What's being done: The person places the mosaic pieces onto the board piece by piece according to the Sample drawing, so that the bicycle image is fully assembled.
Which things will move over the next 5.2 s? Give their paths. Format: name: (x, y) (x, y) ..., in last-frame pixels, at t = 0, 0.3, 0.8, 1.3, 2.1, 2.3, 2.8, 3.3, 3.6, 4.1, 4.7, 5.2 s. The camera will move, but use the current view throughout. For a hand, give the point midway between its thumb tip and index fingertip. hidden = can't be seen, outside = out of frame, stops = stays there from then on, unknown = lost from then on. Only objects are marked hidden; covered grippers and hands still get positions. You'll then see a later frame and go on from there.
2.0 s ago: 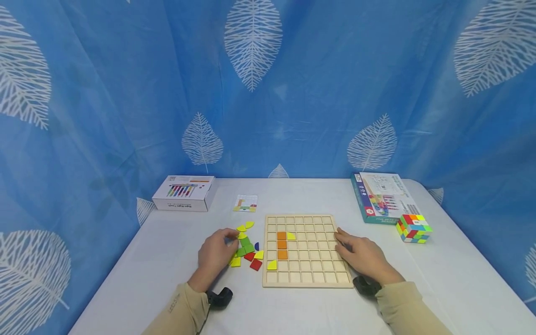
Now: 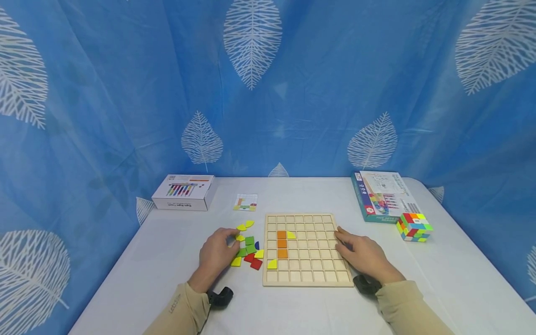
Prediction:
yellow quarter-circle tile: (240, 238) (240, 237) (240, 236) (258, 244) (279, 264) stops
left hand: (239, 240) (239, 239) (239, 239) (257, 247) (280, 267) (281, 268) (285, 270) (285, 273) (285, 275) (247, 249) (232, 253) (233, 250)

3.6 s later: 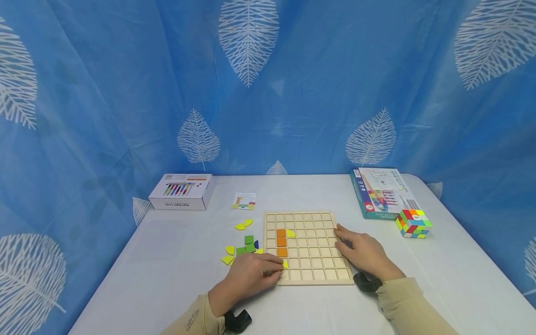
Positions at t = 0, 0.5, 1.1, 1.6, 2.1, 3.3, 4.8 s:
yellow quarter-circle tile: (229, 250) (230, 250) (230, 250) (229, 246) (230, 245) (230, 245) (241, 248)
left hand: (285, 274) (246, 249) (231, 252) (232, 250) (232, 249) (233, 248) (244, 253)

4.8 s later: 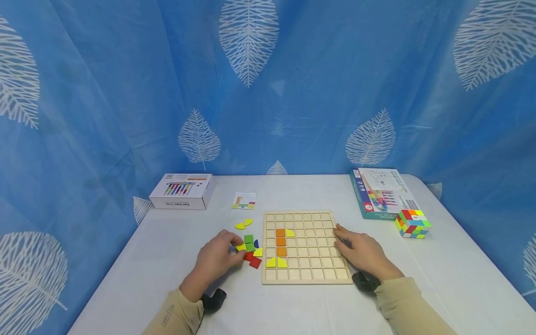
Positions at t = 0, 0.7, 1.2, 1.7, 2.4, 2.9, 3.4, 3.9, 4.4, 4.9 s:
yellow quarter-circle tile: (241, 248) (269, 275) (272, 277) (272, 278) (274, 274) stops
left hand: (244, 252) (272, 280) (275, 283) (272, 283) (271, 280) (271, 278) (271, 278) (256, 254) stops

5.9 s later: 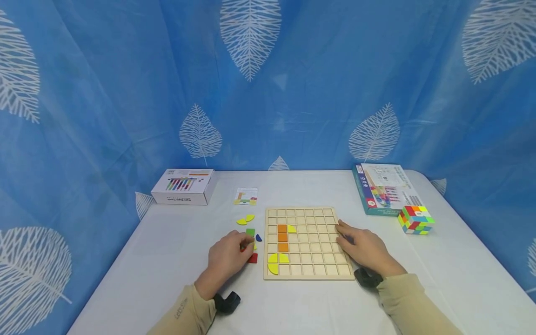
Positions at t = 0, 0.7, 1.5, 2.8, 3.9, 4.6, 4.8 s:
yellow quarter-circle tile: (255, 247) (251, 245) (255, 246) (253, 244) (280, 265) (286, 270) (285, 270)
left hand: (254, 247) (251, 248) (253, 248) (253, 248) (280, 271) (287, 277) (287, 277)

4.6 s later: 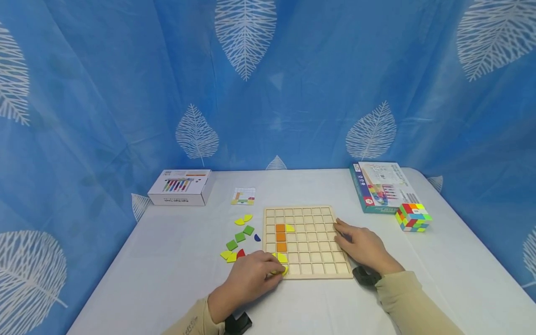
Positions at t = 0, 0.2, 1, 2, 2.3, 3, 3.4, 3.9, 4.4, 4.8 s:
left hand: (286, 277) (286, 277) (286, 275) (285, 274) (285, 274) (276, 260) (275, 262) (271, 257) (233, 231) (229, 230)

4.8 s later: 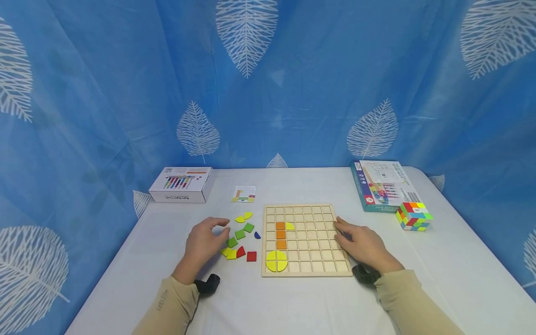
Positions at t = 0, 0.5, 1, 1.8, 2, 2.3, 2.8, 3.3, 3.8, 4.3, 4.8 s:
green square tile: (232, 242) (232, 240) (229, 233) (230, 232) (231, 231) (236, 230) (268, 247) (281, 254) (292, 258) stops
left hand: (229, 227) (235, 238) (230, 236) (230, 238) (231, 236) (237, 236) (268, 253) (281, 258) (293, 263) (297, 263) (297, 267)

